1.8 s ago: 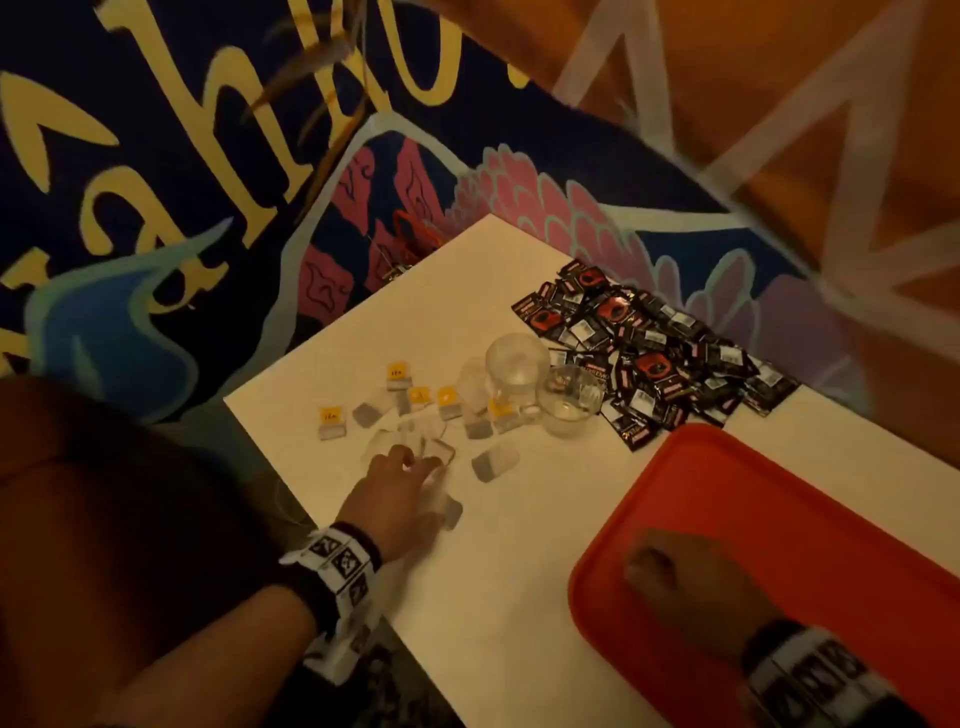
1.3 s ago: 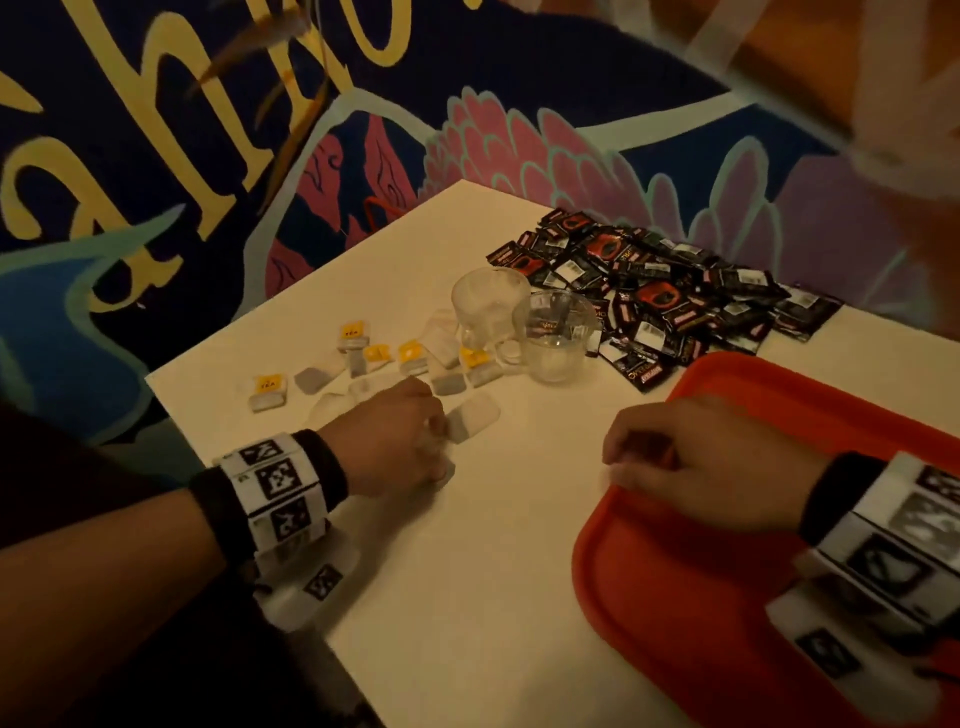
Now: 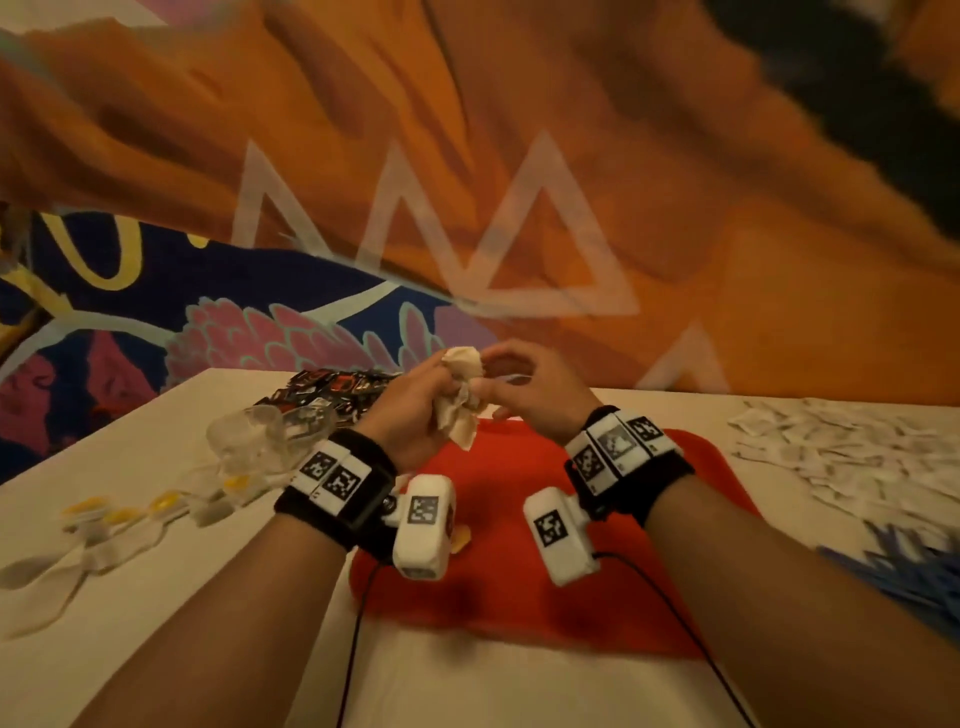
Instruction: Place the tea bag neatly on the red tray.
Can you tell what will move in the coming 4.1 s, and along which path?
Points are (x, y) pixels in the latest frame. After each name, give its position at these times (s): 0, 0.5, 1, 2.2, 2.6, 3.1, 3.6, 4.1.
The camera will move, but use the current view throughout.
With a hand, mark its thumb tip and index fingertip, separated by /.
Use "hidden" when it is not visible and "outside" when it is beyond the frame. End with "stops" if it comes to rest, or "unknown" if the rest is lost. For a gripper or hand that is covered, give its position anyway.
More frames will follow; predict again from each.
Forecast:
white tea bag: (462, 365) (551, 353) (529, 381) (457, 421) (453, 421) (449, 418) stops
left hand: (459, 394)/(490, 363) (511, 364)/(522, 385) (498, 353)/(494, 358) (418, 344)/(420, 350) (424, 345)/(427, 349) (443, 337)/(451, 341) (455, 363)/(467, 362) (550, 440)/(542, 419)
right hand: (467, 387)/(472, 361) (562, 359)/(566, 356) (538, 387)/(537, 376) (447, 421)/(472, 423) (448, 428)/(470, 418) (425, 406)/(412, 383) (522, 338)/(510, 349) (547, 331)/(534, 341)

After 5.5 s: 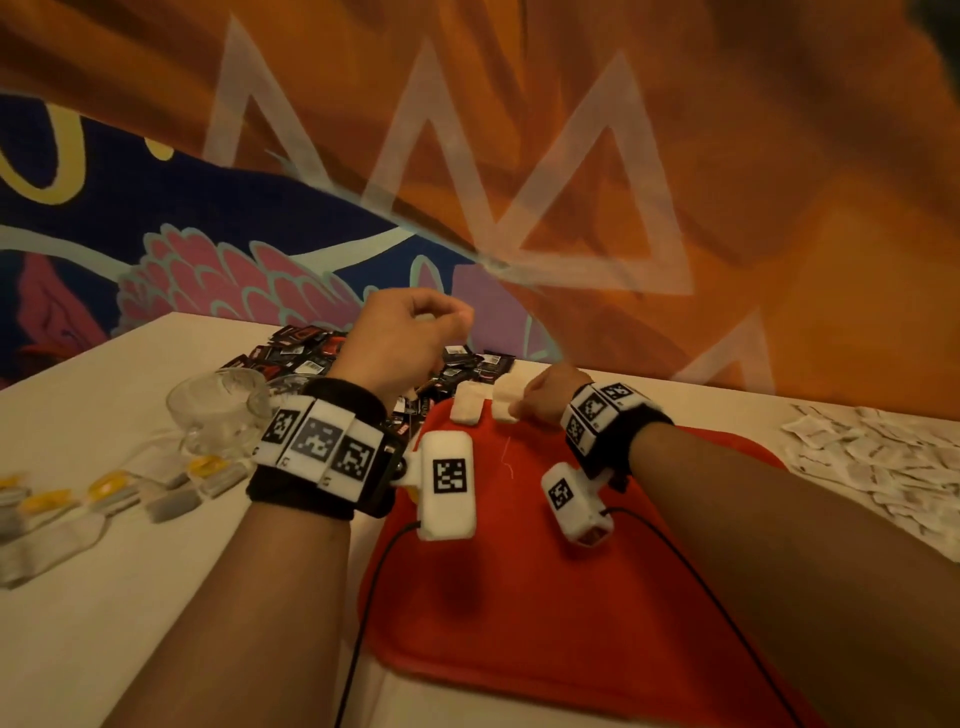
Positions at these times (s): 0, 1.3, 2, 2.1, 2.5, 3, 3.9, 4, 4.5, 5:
tea bag with yellow tag: hidden (419, 356) (534, 332) (515, 336) (520, 368) (512, 359) (504, 311) (522, 321) (546, 336) (510, 342)
left hand: (469, 308)/(475, 308) (426, 283)/(435, 293) (468, 352)/(482, 356) (477, 331)/(477, 327) (528, 332)/(531, 345) (521, 333)/(531, 347) (498, 315)/(500, 297) (517, 329)/(521, 308) (541, 338)/(548, 328) (504, 329)/(490, 331)
right hand: (504, 408)/(524, 410) (463, 382)/(463, 397) (531, 290)/(520, 309) (536, 286)/(525, 306) (556, 292)/(546, 306) (546, 371)/(540, 383) (521, 390)/(529, 372) (541, 365)/(554, 351) (550, 337)/(566, 330) (514, 348)/(521, 350)

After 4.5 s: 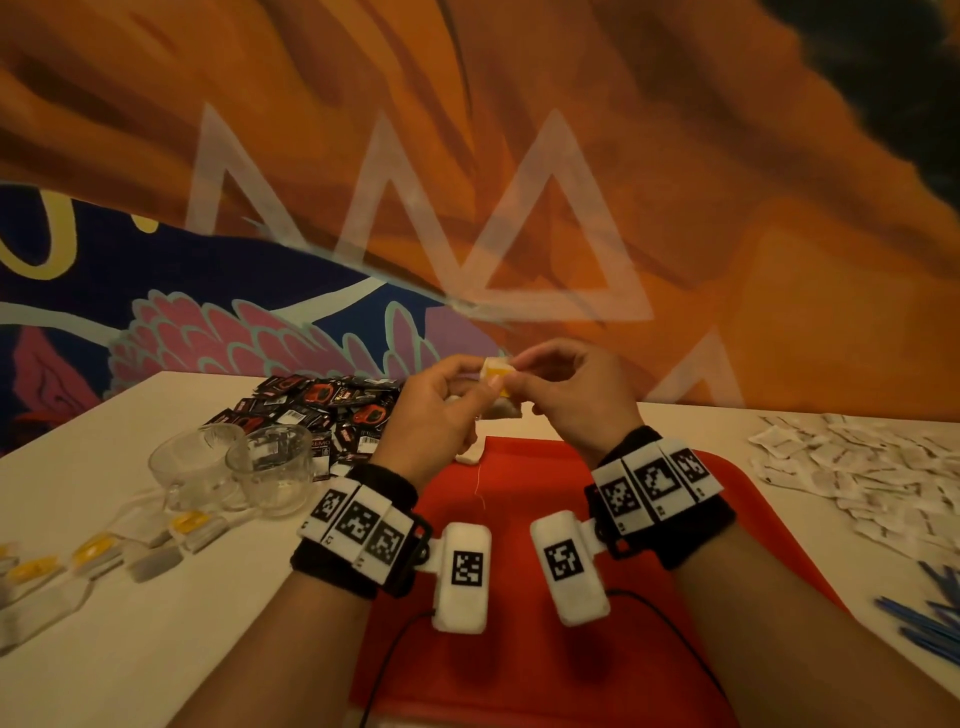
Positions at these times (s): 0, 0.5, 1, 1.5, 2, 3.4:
tea bag with yellow tag: (497, 375) (467, 383) (439, 444) (441, 442) (435, 457) (435, 457)
left hand: (492, 378)/(499, 368) (460, 371)/(449, 374) (381, 355)/(375, 350) (384, 358)/(381, 354) (381, 347)/(395, 362) (464, 361)/(479, 403)
right hand: (501, 376)/(514, 369) (471, 388)/(477, 390) (429, 457)/(459, 448) (431, 453)/(470, 443) (448, 440)/(449, 435) (488, 420)/(488, 405)

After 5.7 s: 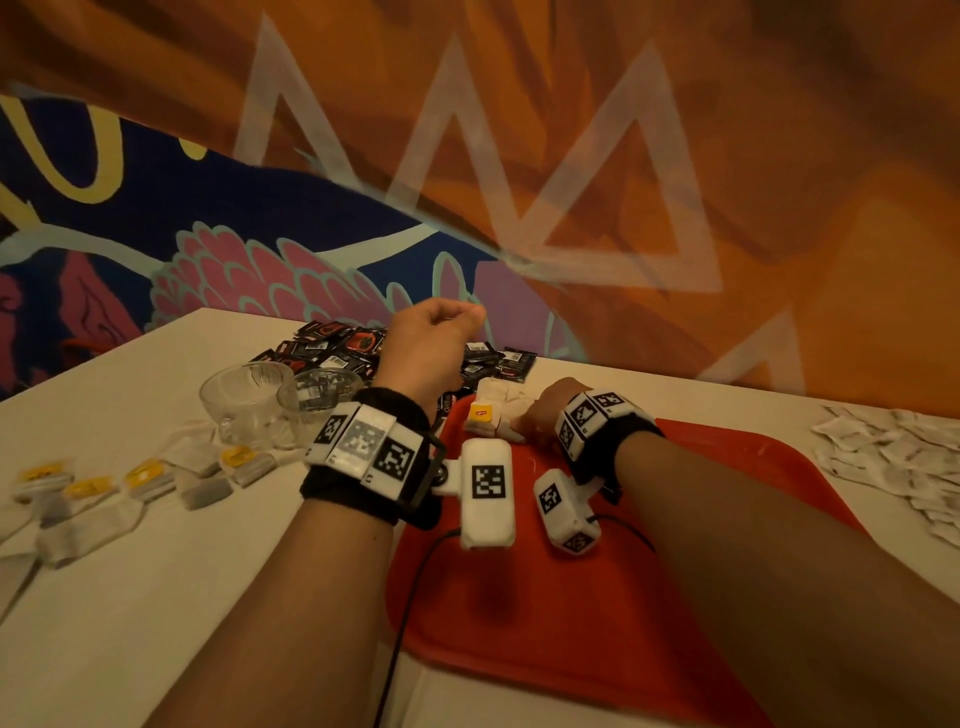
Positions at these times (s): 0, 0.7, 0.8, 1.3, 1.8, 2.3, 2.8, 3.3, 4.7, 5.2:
white tea bag: (514, 416) (522, 424) (523, 425) (532, 435) stops
tea bag with yellow tag: hidden (569, 379) (580, 379) (582, 343) (592, 362) (484, 411) (475, 410) (495, 450) stops
left hand: (474, 303)/(483, 310) (531, 287)/(561, 341) (546, 293)/(568, 344) (531, 316)/(539, 318) (544, 329)/(546, 334) (464, 279)/(468, 274) (450, 274)/(454, 268) (486, 291)/(491, 286) (242, 493)/(255, 449) (291, 453)/(296, 435)
right hand: (512, 406)/(534, 417) (537, 377)/(540, 371) (545, 377)/(551, 377) (571, 386)/(579, 374) (545, 381)/(555, 389) (475, 419)/(502, 425) (483, 426)/(509, 425) (552, 532)/(553, 463) (389, 505)/(399, 499) (397, 484)/(404, 478)

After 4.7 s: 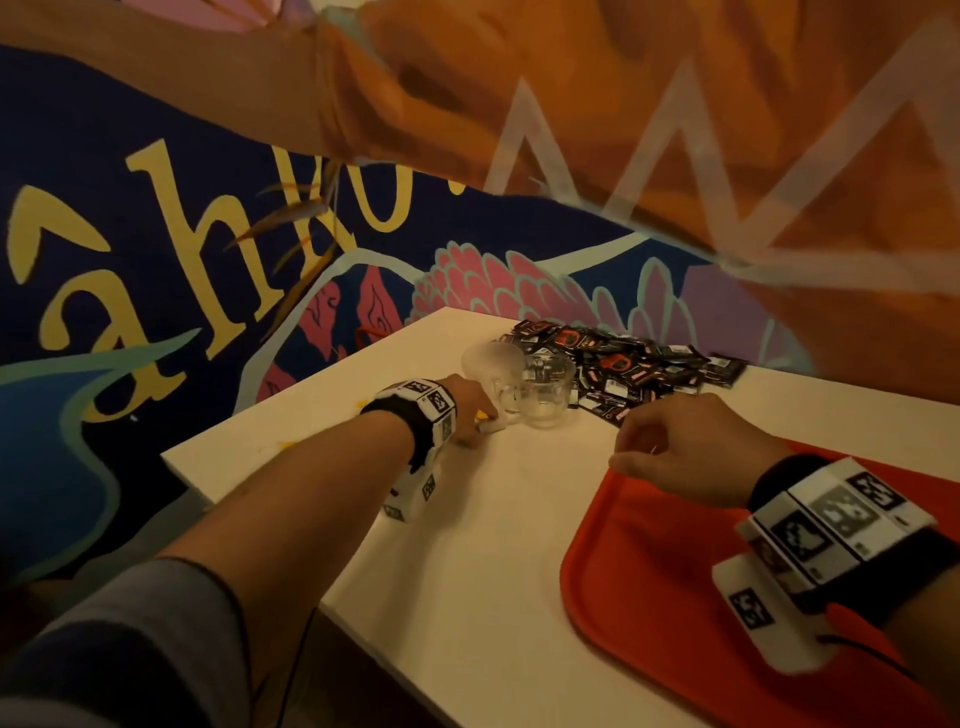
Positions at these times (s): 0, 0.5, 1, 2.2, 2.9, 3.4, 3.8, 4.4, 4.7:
tea bag with yellow tag: hidden (522, 394) (746, 364) hidden (809, 359) (705, 445) (707, 449) (691, 444) (682, 441)
left hand: (483, 438)/(490, 409) (524, 410)/(526, 398) (717, 324)/(719, 315) (947, 317)/(897, 330) (810, 328)/(810, 336) (697, 276)/(703, 284) (688, 269)/(692, 278) (656, 256)/(663, 264) (656, 257)/(664, 266)
right hand: (603, 456)/(611, 454) (613, 440)/(618, 437) (748, 359)/(758, 357) (876, 352)/(931, 311) (799, 370)/(807, 383) (699, 460)/(717, 464) (693, 461)/(731, 448) (651, 451)/(656, 444) (679, 460)/(678, 439)

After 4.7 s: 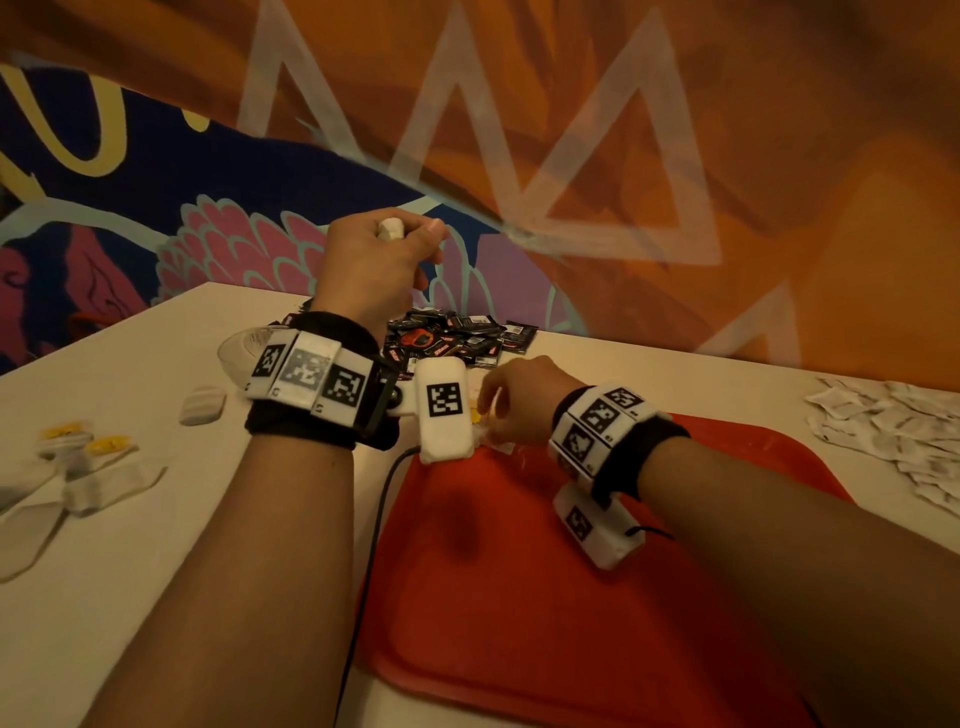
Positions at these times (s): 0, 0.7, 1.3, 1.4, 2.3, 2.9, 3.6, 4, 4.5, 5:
tea bag with yellow tag: (482, 417) (504, 427) stops
tea bag with yellow tag: hidden (483, 355) (516, 376) (521, 376) (523, 366) (485, 370) (459, 428) (462, 431) stops
white tea bag: hidden hidden hidden hidden hidden hidden hidden hidden (455, 379) (521, 367)
left hand: (435, 219)/(445, 230) (497, 276)/(506, 341) (510, 308)/(552, 381) (510, 311)/(541, 377) (510, 350)/(516, 349) (476, 335)/(482, 342) (416, 328)/(421, 335) (397, 301)/(436, 342) (450, 326)/(470, 323) (430, 325)/(462, 320)
right hand: (480, 438)/(478, 415) (535, 341)/(538, 334) (523, 362)/(524, 358) (524, 360)/(528, 354) (535, 346)/(540, 344) (483, 380)/(491, 390) (448, 444)/(484, 420) (455, 425)/(492, 406) (456, 385)/(482, 371) (537, 363)/(531, 355)

